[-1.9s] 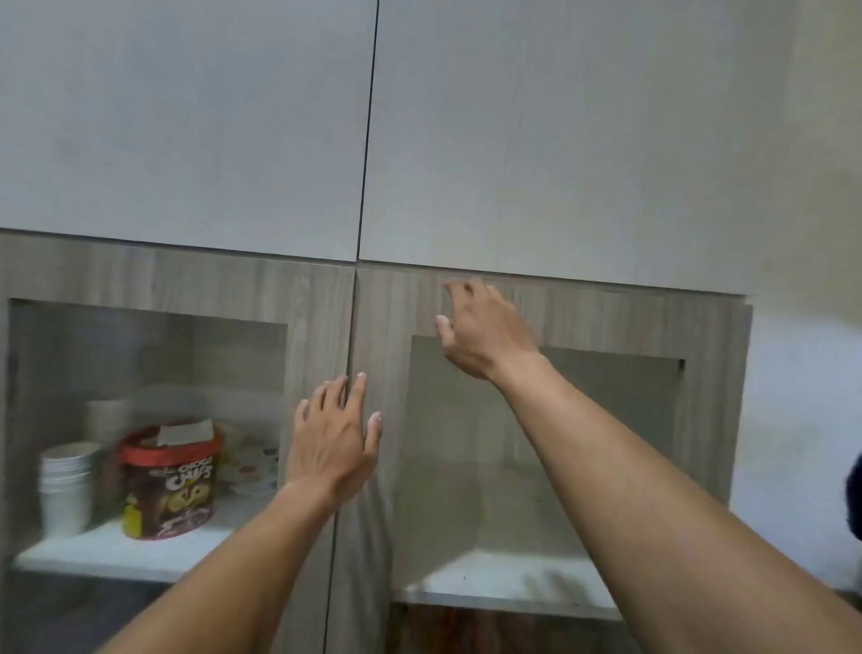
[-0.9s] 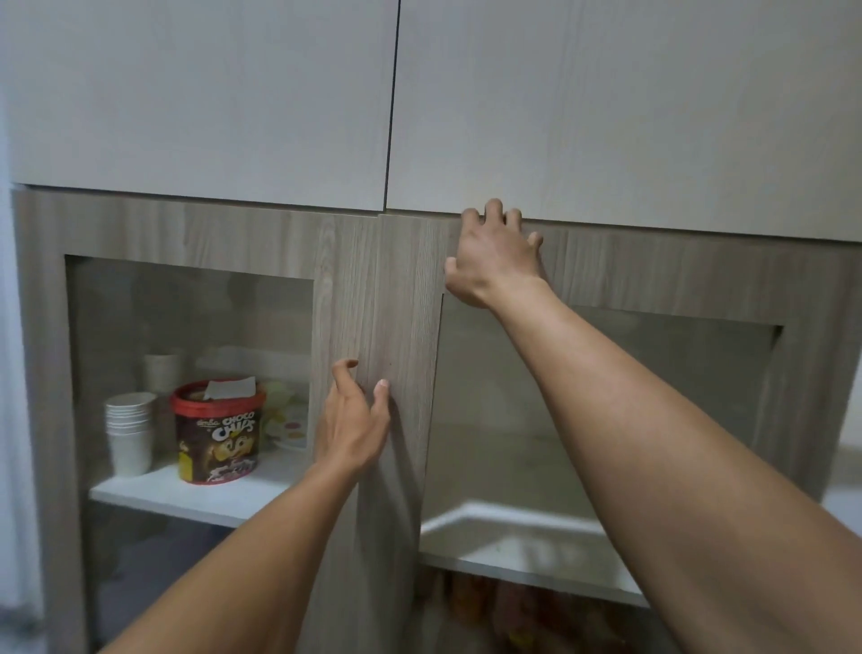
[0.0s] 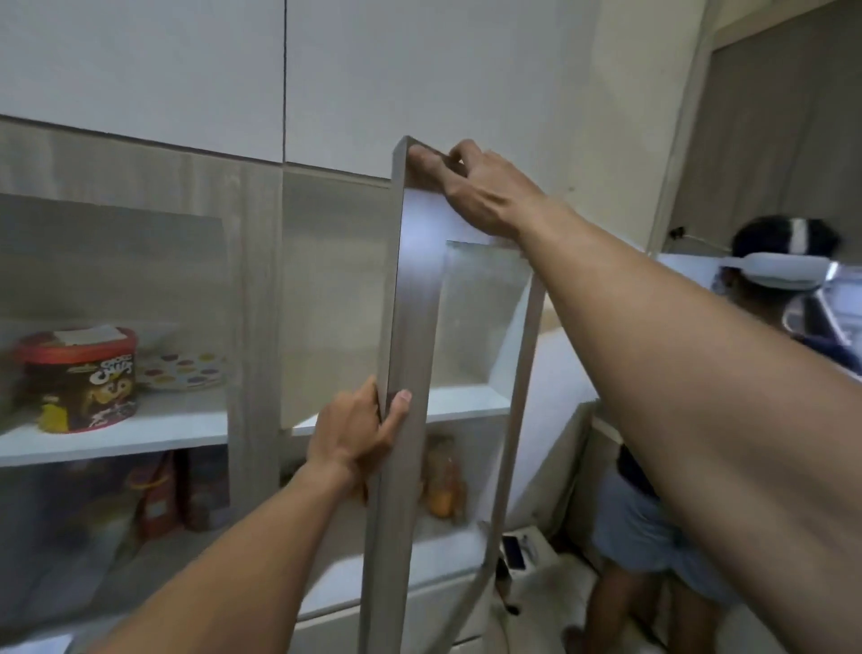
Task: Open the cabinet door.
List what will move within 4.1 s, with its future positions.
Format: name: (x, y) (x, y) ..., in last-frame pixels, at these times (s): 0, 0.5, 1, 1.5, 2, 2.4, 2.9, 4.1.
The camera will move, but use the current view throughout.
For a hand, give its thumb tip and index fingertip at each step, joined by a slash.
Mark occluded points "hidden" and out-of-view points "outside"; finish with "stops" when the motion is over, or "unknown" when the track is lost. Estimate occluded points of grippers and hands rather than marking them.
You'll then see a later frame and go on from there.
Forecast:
wooden cabinet door with glass panel: (455, 425) (561, 469) (686, 482) (707, 444) (704, 423) (709, 417) (730, 419) (730, 419)
left hand: (405, 393)/(384, 406) (602, 425)/(568, 339) outside/(799, 325) outside outside outside (751, 303)/(742, 252) (56, 425)/(3, 377)
right hand: (420, 142)/(449, 165) (606, 185)/(625, 148) outside outside outside outside (827, 236)/(832, 198) (129, 376)/(137, 335)

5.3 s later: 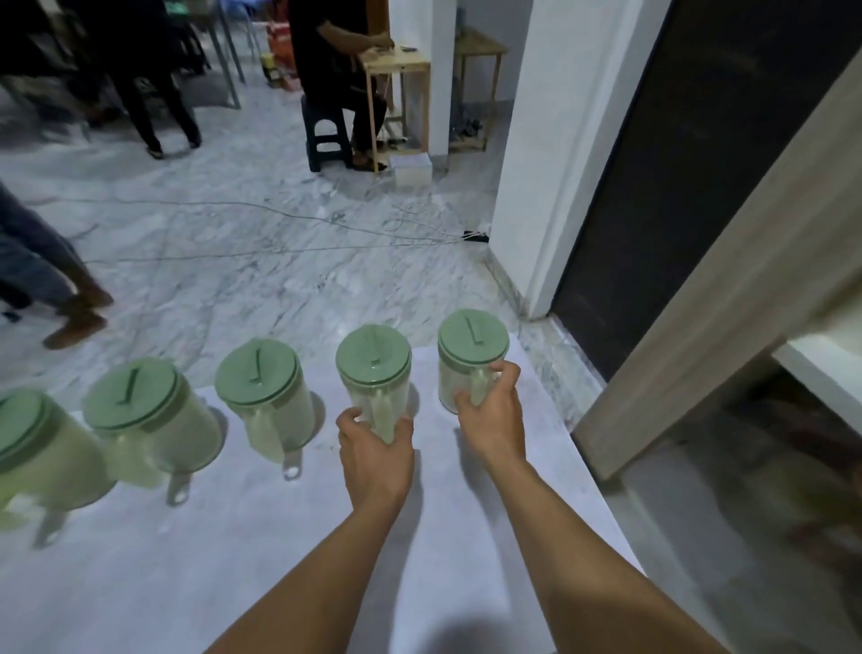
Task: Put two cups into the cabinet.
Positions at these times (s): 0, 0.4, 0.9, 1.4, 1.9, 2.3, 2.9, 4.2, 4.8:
pale green lidded cup: (471, 357) (468, 357) (489, 320) (781, 501) hidden hidden hidden hidden hidden
pale green lidded cup: (374, 373) (379, 364) (392, 306) (299, 255) hidden hidden hidden hidden hidden
left hand: (406, 414)/(365, 412) (400, 391)/(394, 398) (402, 326)/(398, 342) (419, 268)/(431, 306) unknown
right hand: (463, 391)/(490, 372) (460, 380)/(464, 380) (485, 337)/(486, 344) (747, 386)/(744, 410) unknown

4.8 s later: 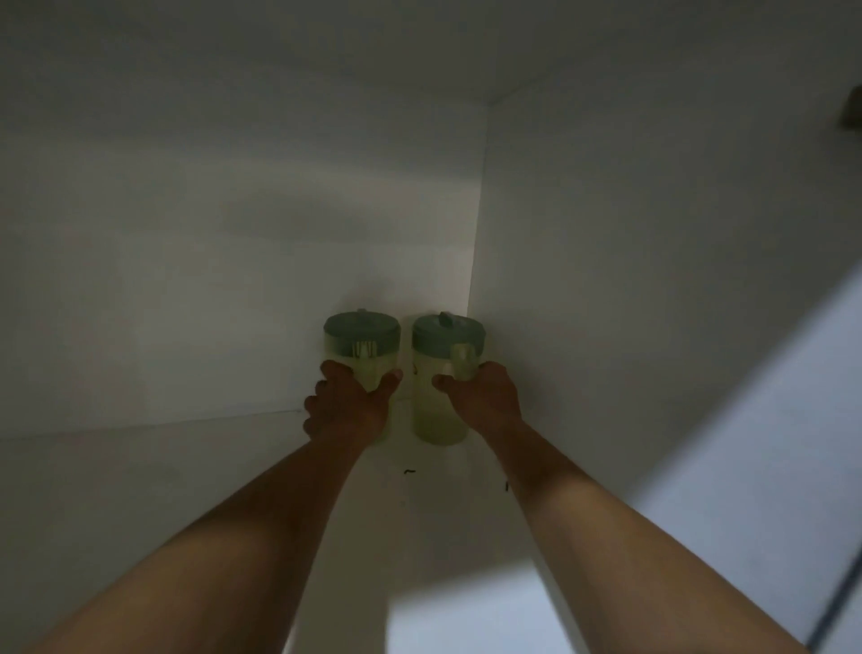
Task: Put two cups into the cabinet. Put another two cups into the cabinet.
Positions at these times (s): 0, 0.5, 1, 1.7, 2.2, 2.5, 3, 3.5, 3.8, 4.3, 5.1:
left hand: (398, 367)/(343, 373) (363, 362)/(316, 328) unknown
right hand: (431, 377)/(462, 377) (451, 376)/(481, 345) (10, 379)/(293, 239) unknown

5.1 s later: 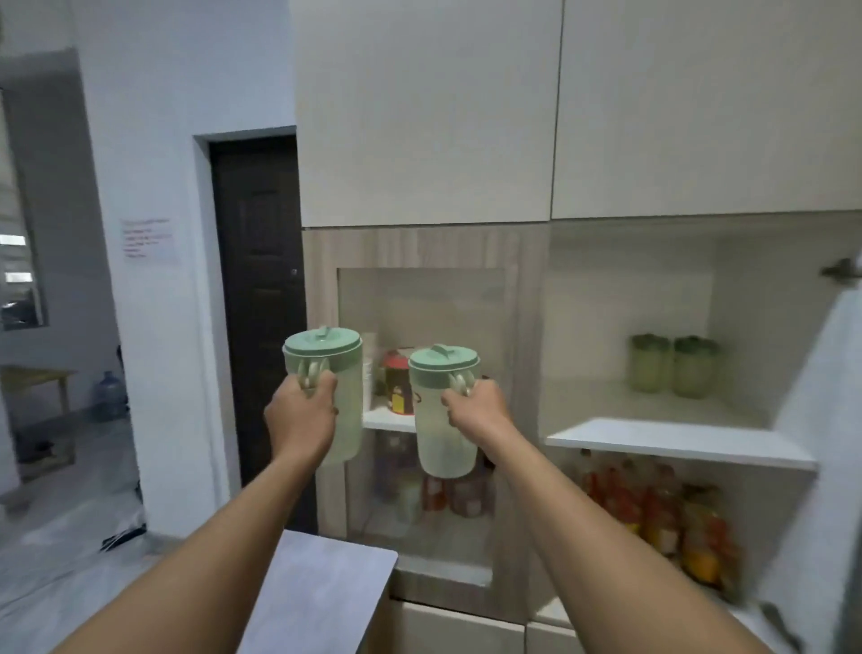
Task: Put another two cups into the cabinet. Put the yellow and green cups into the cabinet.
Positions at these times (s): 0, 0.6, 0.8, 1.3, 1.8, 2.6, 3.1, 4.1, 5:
pale green lidded cup: (444, 409) (704, 380) (763, 380) (739, 372) (680, 362) (626, 360) (619, 358) (633, 356) (633, 356)
pale green lidded cup: (326, 391) (598, 365) (640, 365) (641, 361) (610, 349) (586, 356) (582, 354) (606, 353) (606, 353)
left hand: (323, 374)/(331, 391) (593, 341)/(598, 358) (637, 342)/(636, 356) (639, 346)/(639, 358) (611, 341)/(609, 348) (590, 350)/(584, 355) (588, 350)/(574, 354) (630, 312)/(611, 296) (348, 430)/(315, 404)
right hand: (445, 398)/(446, 409) (705, 361)/(710, 375) (757, 361)/(764, 374) (737, 358)/(735, 366) (676, 350)/(677, 356) (623, 355)/(625, 360) (613, 351)/(620, 357) (657, 323)/(673, 308) (416, 378)/(423, 353)

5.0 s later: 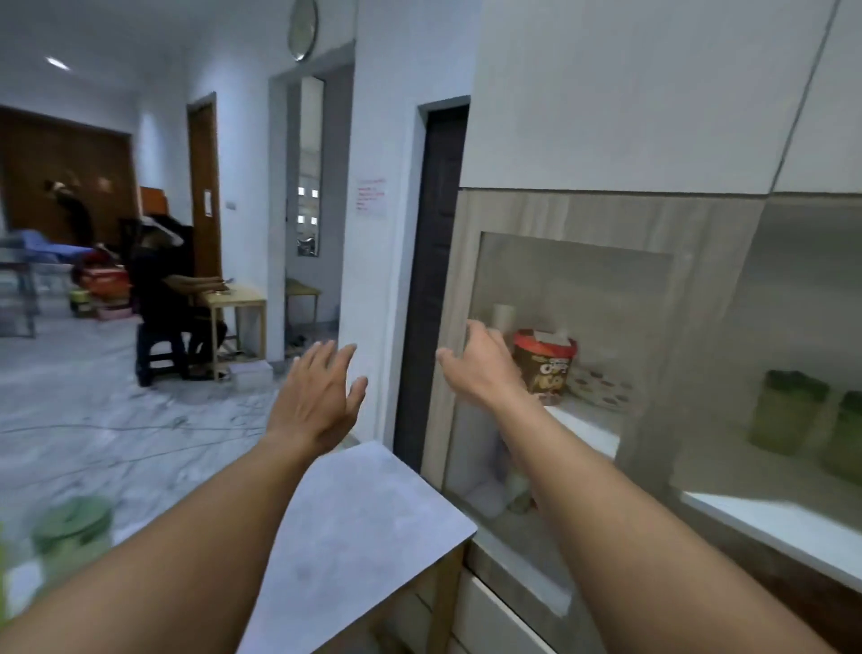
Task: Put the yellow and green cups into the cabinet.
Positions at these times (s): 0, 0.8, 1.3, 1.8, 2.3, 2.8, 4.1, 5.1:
pale green lidded cup: (74, 537) (74, 537) (37, 539) (38, 545) (80, 501) (247, 422) outside outside
large yellow lidded cup: hidden outside outside outside outside (61, 396) (800, 458) (861, 420)
left hand: (362, 376)/(348, 344) outside outside outside outside (106, 361)/(98, 402) (786, 387)/(776, 411) (853, 400)/(848, 420)
right hand: (443, 348)/(472, 327) (58, 470)/(102, 434) outside/(46, 544) outside/(11, 577) (52, 507)/(57, 516) (225, 410)/(222, 421) outside outside

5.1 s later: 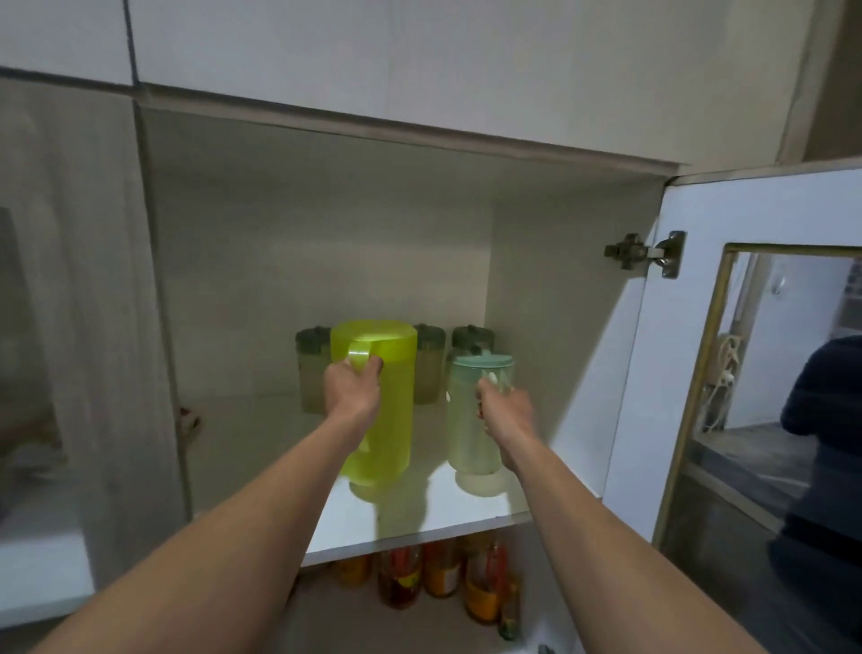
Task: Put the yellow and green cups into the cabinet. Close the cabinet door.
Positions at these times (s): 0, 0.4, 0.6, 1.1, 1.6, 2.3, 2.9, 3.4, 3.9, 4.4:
wooden cabinet door with glass panel: (754, 432) (754, 432) (754, 432) (754, 432) (754, 432) (754, 432) (754, 432) outside hidden hidden
pale green lidded cup: (478, 411) (472, 396) (469, 386) (467, 382) (466, 384) hidden hidden hidden hidden hidden
large yellow lidded cup: (376, 399) (403, 377) (407, 371) stops
left hand: (372, 354)/(375, 376) (400, 358)/(400, 375) (408, 351)/(397, 367) (418, 347)/(388, 354) (433, 329)/(401, 325) (718, 284)/(668, 256) outside outside unknown
right hand: (480, 385)/(480, 395) (474, 380)/(470, 390) (468, 380)/(467, 391) (457, 374)/(466, 383) (479, 380)/(504, 371) (843, 322)/outside unknown

